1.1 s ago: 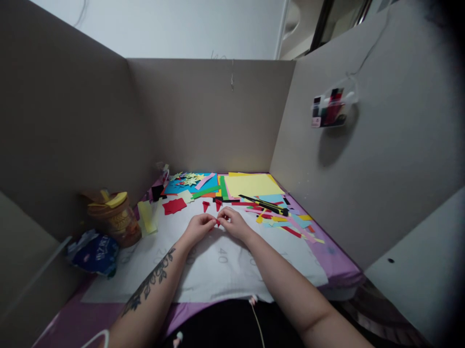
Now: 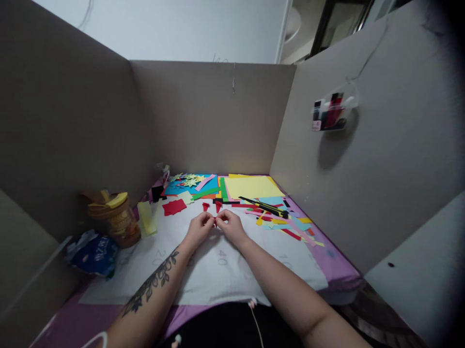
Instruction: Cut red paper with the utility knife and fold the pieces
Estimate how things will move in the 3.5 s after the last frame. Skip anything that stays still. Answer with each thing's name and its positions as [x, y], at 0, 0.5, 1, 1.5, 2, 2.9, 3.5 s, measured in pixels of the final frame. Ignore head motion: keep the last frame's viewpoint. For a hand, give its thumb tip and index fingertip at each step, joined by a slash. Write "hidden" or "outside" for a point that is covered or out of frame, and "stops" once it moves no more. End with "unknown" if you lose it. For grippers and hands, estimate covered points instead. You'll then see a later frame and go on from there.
left hand: [214, 219]/[213, 223] [211, 216]/[211, 221] [215, 220]/[214, 222] [220, 228]/[217, 218] [210, 218]/[209, 222] [212, 217]/[211, 222] [213, 216]/[212, 222]
right hand: [219, 219]/[218, 221] [219, 219]/[220, 218] [218, 218]/[220, 217] [221, 217]/[223, 215] [222, 214]/[223, 212] [220, 218]/[219, 217] [220, 219]/[218, 220]

